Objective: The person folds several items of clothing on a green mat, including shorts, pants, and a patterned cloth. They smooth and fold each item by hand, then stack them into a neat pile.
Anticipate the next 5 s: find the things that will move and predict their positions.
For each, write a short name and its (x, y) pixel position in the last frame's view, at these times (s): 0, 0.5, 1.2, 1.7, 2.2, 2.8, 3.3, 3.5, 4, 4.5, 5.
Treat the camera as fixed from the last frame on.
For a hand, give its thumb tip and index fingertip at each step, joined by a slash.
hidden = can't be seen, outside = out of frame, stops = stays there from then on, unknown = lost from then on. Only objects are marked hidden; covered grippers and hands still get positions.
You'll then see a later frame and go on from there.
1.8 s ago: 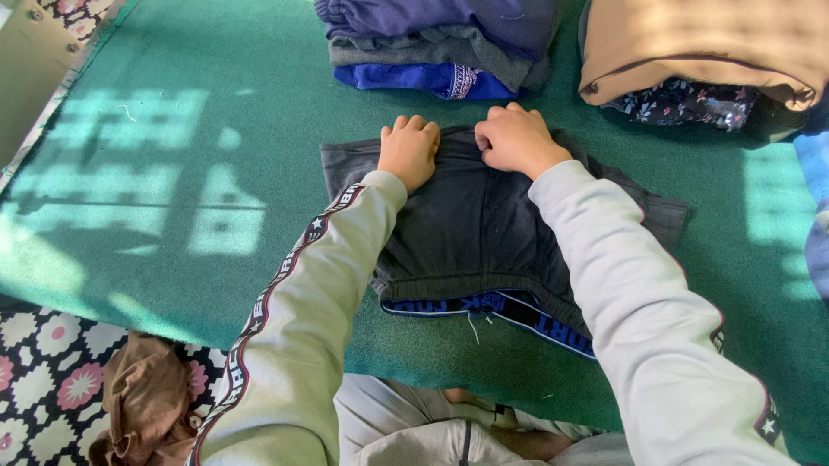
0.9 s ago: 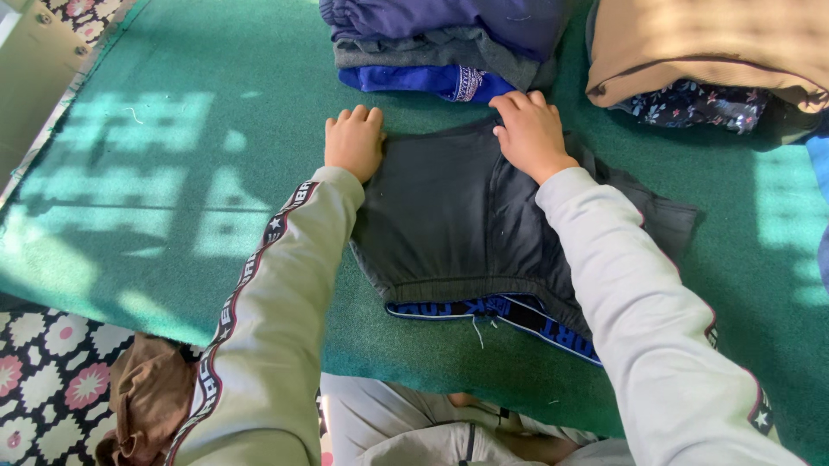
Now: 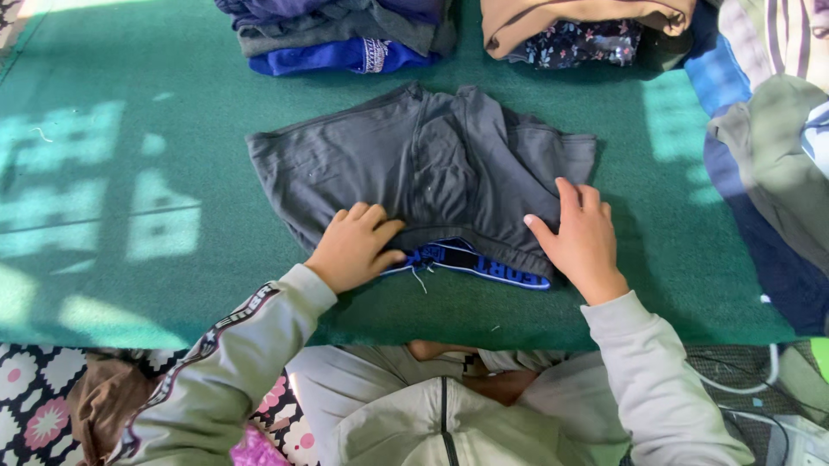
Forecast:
dark gray boxer shorts with blue waistband: (438, 175) (443, 177) (383, 149) (355, 171) (362, 187) (368, 188) (369, 191) (375, 188) (393, 197) (374, 194) (358, 180)
left hand: (397, 259)/(397, 227) (415, 275)/(416, 231) (304, 191)/(374, 183) (318, 188)/(285, 167) (339, 208)/(309, 190) (358, 232)/(351, 222) (376, 247)/(380, 241) (380, 261)/(368, 263) (349, 205)/(346, 154) (258, 201)/(267, 178) (404, 261)/(400, 217)
right hand: (529, 221)/(561, 177) (517, 272)/(526, 242) (338, 223)/(341, 195) (360, 271)/(336, 227) (432, 238)/(417, 220) (428, 257)/(415, 224) (441, 240)/(422, 216) (467, 228)/(447, 205) (478, 226)/(452, 206) (481, 222)/(441, 196) (461, 229)/(432, 197)

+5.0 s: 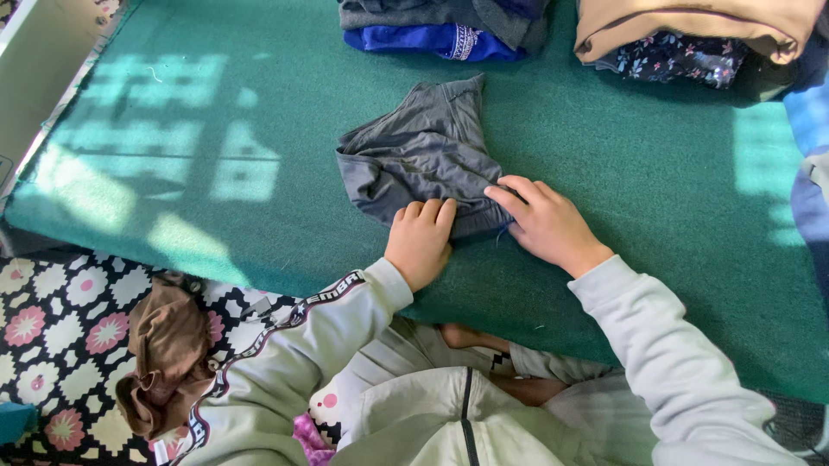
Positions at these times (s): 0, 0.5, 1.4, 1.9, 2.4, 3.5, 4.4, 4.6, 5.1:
dark gray boxer shorts with blue waistband: (425, 158) (437, 140) (586, 71) (513, 71) (562, 4) (524, 214) (521, 194) (504, 211) (505, 224)
left hand: (450, 244)/(456, 201) (433, 98)/(439, 45) outside outside outside (468, 254)/(475, 235) (473, 194)/(433, 156) (466, 209)/(447, 197) (453, 208)/(459, 182)
right hand: (512, 224)/(491, 187) (509, 122)/(535, 62) outside (649, 11)/outside outside (567, 279)/(582, 255) (561, 198)/(618, 169) (550, 215)/(583, 191) (560, 226)/(593, 192)

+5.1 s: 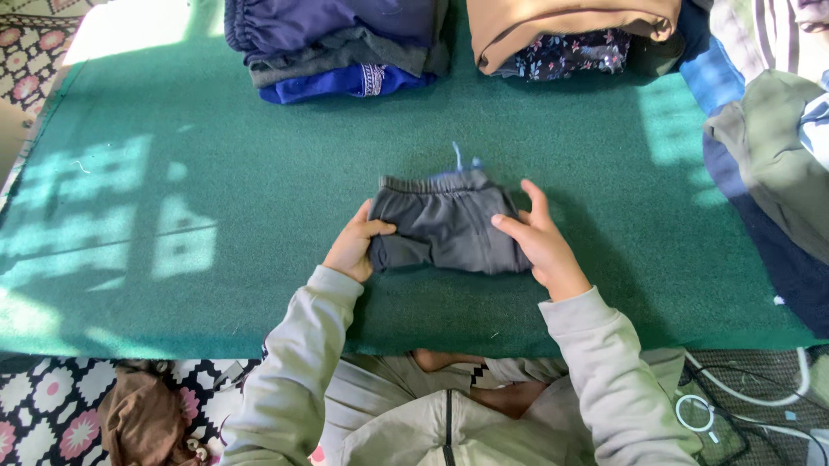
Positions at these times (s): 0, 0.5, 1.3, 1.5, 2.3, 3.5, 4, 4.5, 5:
dark gray boxer shorts with blue waistband: (447, 227) (416, 159) outside stops
brown boxer shorts with lettered waistband: (143, 417) (143, 417) (143, 417) (143, 417) (143, 417) (126, 441) (147, 427) outside (164, 418)
left hand: (391, 222)/(394, 195) (348, 164)/(345, 144) (309, 74)/(265, 55) (309, 141)/(271, 125) (76, 329)/outside outside/(102, 462) (84, 462)/(69, 451) outside (17, 425)/outside
right hand: (497, 218)/(523, 179) (482, 153)/(497, 107) outside (376, 60)/outside (141, 250)/(125, 170) (148, 440)/(101, 443) (106, 443)/(85, 425) (124, 430)/(136, 411) (122, 377)/(113, 368)

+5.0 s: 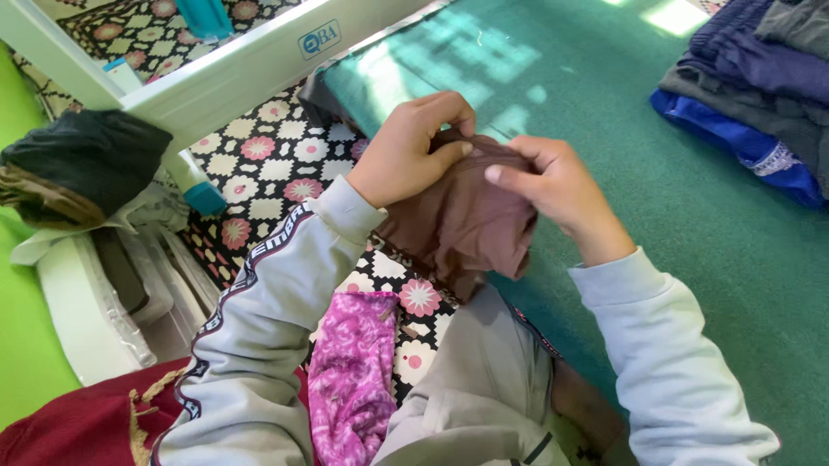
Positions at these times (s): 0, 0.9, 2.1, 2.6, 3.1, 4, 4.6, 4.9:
brown boxer shorts with lettered waistband: (464, 217) (663, 177) (789, 181) outside outside (703, 298) (698, 280) (692, 289)
left hand: (460, 147)/(463, 124) (729, 112)/outside (769, 78)/(792, 51) (766, 30)/(758, 27) (809, 30)/outside (617, 225)/(625, 201) (628, 143)/(622, 130) (676, 233)/(659, 213)
right hand: (492, 174)/(487, 164) (657, 233)/(796, 178) outside outside outside (798, 406)/outside outside (773, 297)/(800, 291)

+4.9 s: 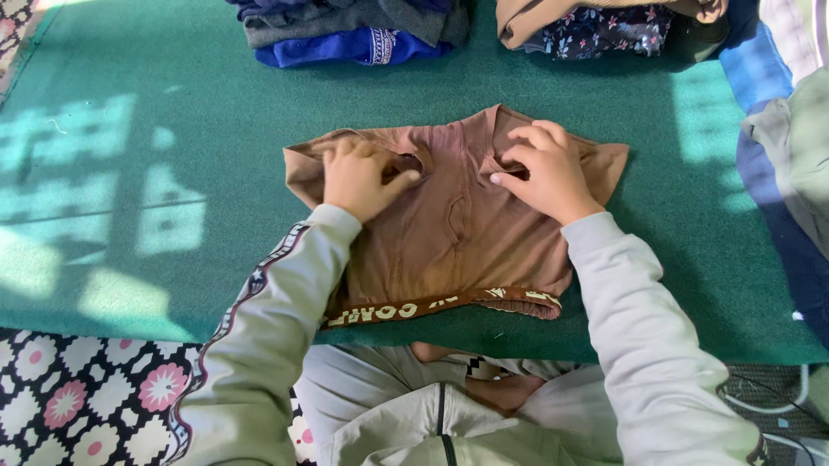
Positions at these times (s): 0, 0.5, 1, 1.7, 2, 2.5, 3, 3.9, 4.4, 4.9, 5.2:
brown boxer shorts with lettered waistband: (451, 217) (451, 211) (450, 214) (444, 207) (438, 216) (443, 232) (441, 231) (449, 229) (387, 234) (359, 256) (347, 243)
left hand: (402, 180)/(379, 171) (416, 144)/(406, 130) (405, 129)/(405, 104) (452, 302)/(464, 265) (431, 330)/(438, 276) (343, 353)/(342, 314) (340, 325)/(327, 321) (541, 353)/(544, 336) (417, 337)/(407, 329) (373, 350)/(373, 358) (366, 356)/(337, 309)
right hand: (500, 176)/(510, 157) (487, 139)/(496, 136) (471, 123)/(473, 84) (515, 147)/(522, 141) (518, 228)/(526, 195) (543, 311)/(550, 299) (539, 285)/(552, 286) (579, 184)/(599, 157) (418, 89)/(412, 83) (316, 211)/(301, 177) (388, 302)/(382, 255)

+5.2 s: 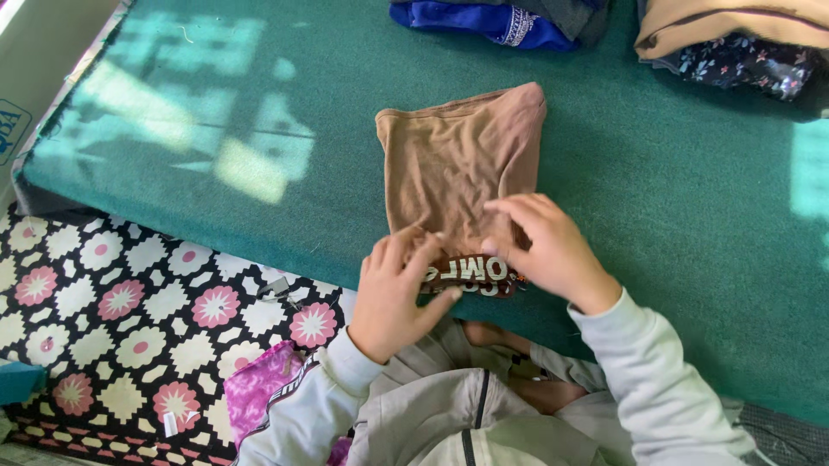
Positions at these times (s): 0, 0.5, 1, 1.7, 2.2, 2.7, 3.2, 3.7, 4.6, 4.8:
brown boxer shorts with lettered waistband: (461, 184) (463, 179) (467, 182) (562, 195) (611, 134) (584, 17) (570, 184) (553, 217) (558, 175) (552, 177)
left hand: (451, 293)/(435, 243) (422, 285)/(440, 255) (425, 266)/(443, 235) (542, 198)/(499, 169) (623, 6)/outside outside (490, 247)/(511, 235) (478, 293)/(499, 279) (500, 160)/(499, 111) (503, 167)/(490, 121)
right hand: (482, 250)/(488, 205) (487, 309)/(477, 249) (512, 270)/(504, 231) (652, 174)/(672, 156) (777, 7)/outside outside (594, 297)/(593, 265) (588, 313)/(582, 266) (612, 171)/(629, 166) (599, 176)/(649, 158)

